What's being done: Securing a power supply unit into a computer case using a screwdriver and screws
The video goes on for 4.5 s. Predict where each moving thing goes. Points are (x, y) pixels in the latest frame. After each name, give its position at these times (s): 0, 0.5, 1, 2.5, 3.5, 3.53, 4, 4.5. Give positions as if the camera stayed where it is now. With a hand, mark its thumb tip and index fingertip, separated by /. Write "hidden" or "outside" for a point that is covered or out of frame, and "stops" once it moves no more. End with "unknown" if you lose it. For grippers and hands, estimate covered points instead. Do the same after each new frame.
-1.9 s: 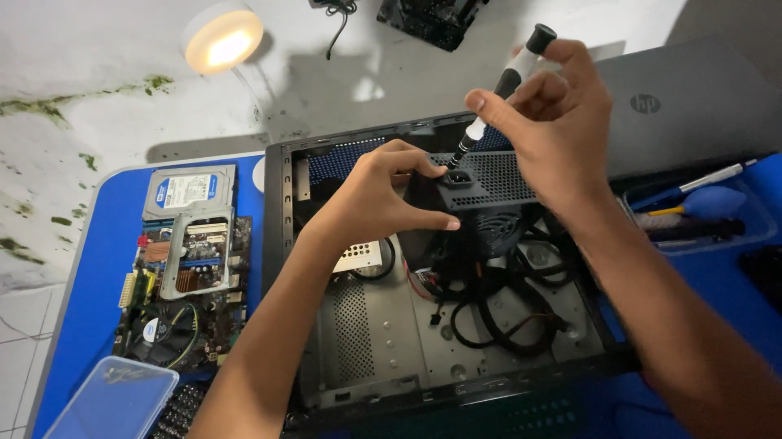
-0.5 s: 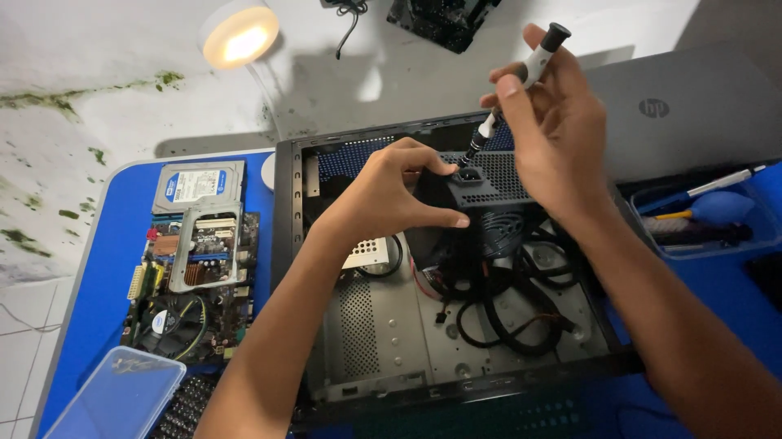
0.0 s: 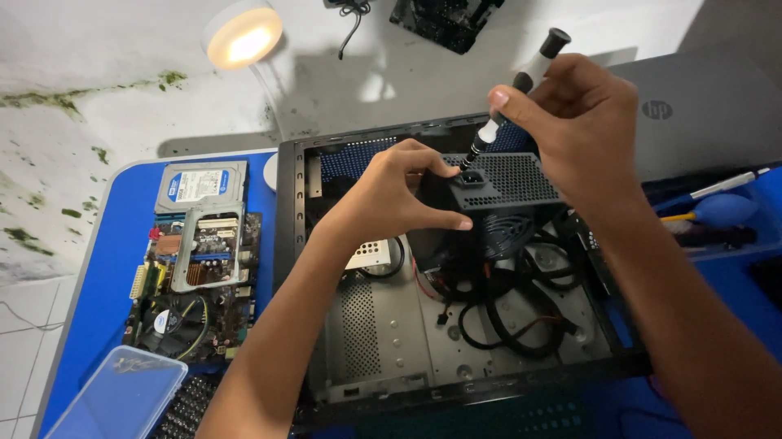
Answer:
black and white screwdriver: (512, 99) (528, 114) (513, 97) (520, 108) (514, 107) (515, 107) (505, 100) (505, 106)
right hand: (490, 95)/(527, 106) (511, 97)/(511, 45) (512, 102)/(510, 57) (504, 86)/(533, 102) (498, 91)/(535, 119) (499, 90)/(537, 118) (510, 94)/(494, 64) (490, 104)/(515, 103)

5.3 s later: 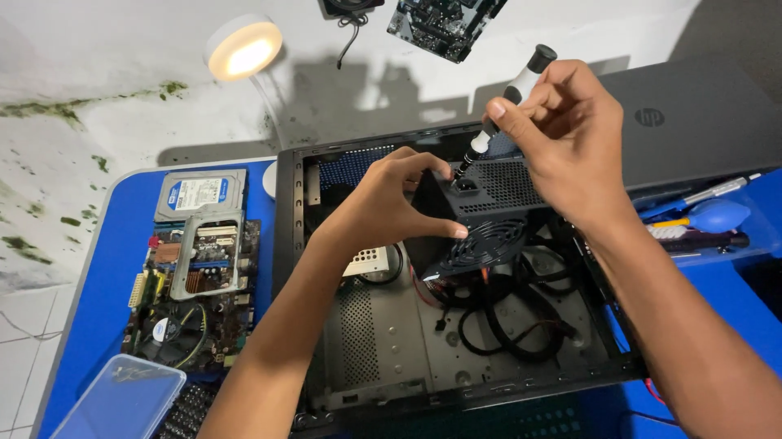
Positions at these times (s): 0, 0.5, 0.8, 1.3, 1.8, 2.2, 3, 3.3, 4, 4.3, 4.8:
right hand: (495, 106)/(529, 107) (485, 111)/(496, 71) (510, 104)/(519, 44) (484, 110)/(521, 143) (503, 103)/(510, 55) (502, 112)/(489, 86) (484, 115)/(499, 105) (480, 129)/(493, 147) (461, 136)/(494, 161) (466, 128)/(506, 159) (483, 120)/(511, 143)

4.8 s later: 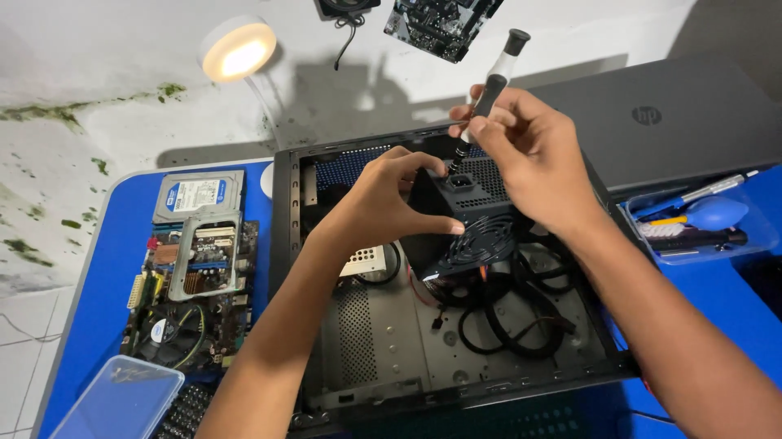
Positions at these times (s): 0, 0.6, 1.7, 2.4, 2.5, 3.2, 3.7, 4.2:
black and white screwdriver: (485, 102) (483, 113) (487, 109) (495, 115) (494, 113) (482, 114) stops
right hand: (476, 120)/(504, 142) (459, 130)/(493, 137) (466, 122)/(506, 152) (454, 127)/(501, 141) (457, 126)/(501, 140) (462, 128)/(459, 128) (459, 126)/(461, 143) (464, 124)/(505, 167)

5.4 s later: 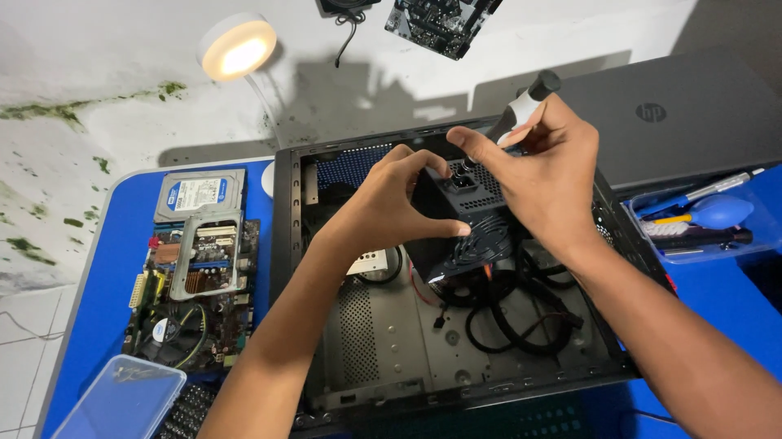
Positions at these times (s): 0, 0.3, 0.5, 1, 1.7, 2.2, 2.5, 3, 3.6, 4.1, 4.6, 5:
black and white screwdriver: (505, 123) (505, 122) (537, 93) (523, 92) (515, 100) (536, 93) (520, 105) (507, 111) (519, 114) (560, 92) (583, 85) (574, 97)
black power supply unit: (466, 217) (464, 213) (469, 210) (469, 209) (462, 211) (474, 215) (477, 216) (473, 218) (476, 218) (473, 210) (456, 208) (448, 202)
left hand: (464, 235)/(446, 185) (467, 232)/(440, 178) (461, 223)/(439, 175) (444, 210)/(425, 166) (426, 209)/(417, 152) (449, 242)/(443, 166) (457, 248)/(453, 167) (464, 250)/(454, 168) (464, 249)/(452, 167) (441, 218)/(430, 158) (413, 205)/(410, 158) (403, 201)/(398, 158)
right hand: (458, 131)/(515, 150) (464, 121)/(517, 146) (511, 86)/(539, 120) (508, 95)/(513, 122) (498, 101)/(506, 135) (529, 82)/(512, 119) (506, 97)/(493, 129) (493, 108)/(475, 128) (481, 103)/(519, 161) (559, 64)/(548, 123) (578, 62)/(554, 102) (560, 74)/(555, 110)

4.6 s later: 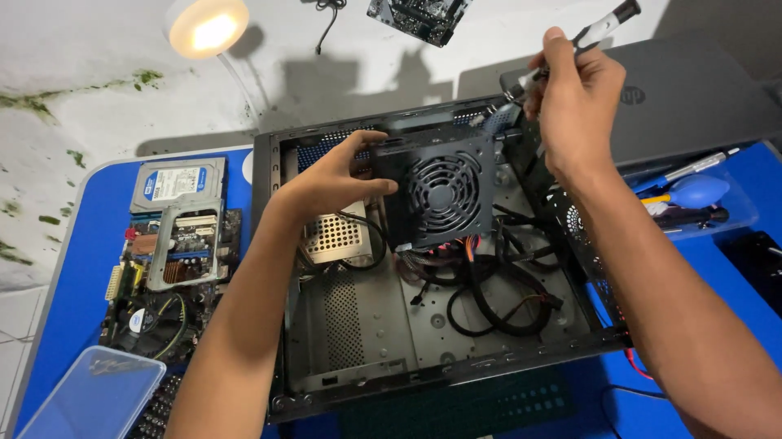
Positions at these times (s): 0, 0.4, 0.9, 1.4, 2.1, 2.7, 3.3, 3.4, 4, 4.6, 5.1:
black and white screwdriver: (557, 61) (550, 75) (515, 117) (496, 130) (490, 125) (495, 120) (491, 123) (488, 123) (498, 121) (523, 92) (515, 159)
black power supply unit: (436, 191) (428, 186) (425, 183) (423, 181) (424, 178) (438, 164) (444, 169) (442, 172) (442, 174) (440, 180) (440, 183)
left hand: (392, 188)/(389, 142) (382, 185)/(377, 142) (396, 180)/(374, 149) (407, 190)/(373, 148) (415, 171)/(373, 143) (421, 130)/(386, 130) (417, 131)/(389, 158) (400, 127)/(370, 160) (401, 112)/(389, 124) (415, 125)/(400, 127) (429, 187)/(398, 134)
right hand: (552, 37)/(529, 80) (535, 52)/(531, 88) (482, 136)/(501, 154) (470, 163)/(496, 173) (446, 164)/(483, 164) (459, 138)/(491, 145) (457, 135)/(492, 146) (456, 136)/(492, 147) (452, 139)/(482, 154) (492, 83)/(498, 130) (502, 161)/(497, 152)

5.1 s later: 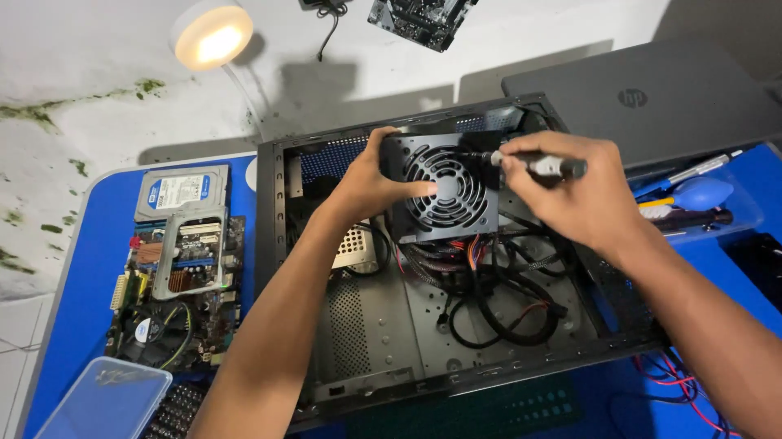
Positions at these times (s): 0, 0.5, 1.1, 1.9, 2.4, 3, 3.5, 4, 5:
black and white screwdriver: (519, 162) (510, 183) (498, 194) (488, 183) (490, 181) (486, 179) (471, 205) (487, 181) (493, 173)
left hand: (434, 191)/(402, 138) (441, 204)/(403, 134) (440, 208)/(404, 134) (443, 211)/(407, 137) (453, 213)/(416, 129) (454, 212)/(416, 127) (451, 213)/(414, 134) stops
right hand: (507, 164)/(501, 155) (491, 180)/(486, 172) (481, 193)/(477, 185) (477, 186)/(465, 174) (472, 174)/(467, 174) (469, 175)/(461, 169) (453, 204)/(442, 187) (473, 179)/(459, 172) (474, 168)/(464, 165)

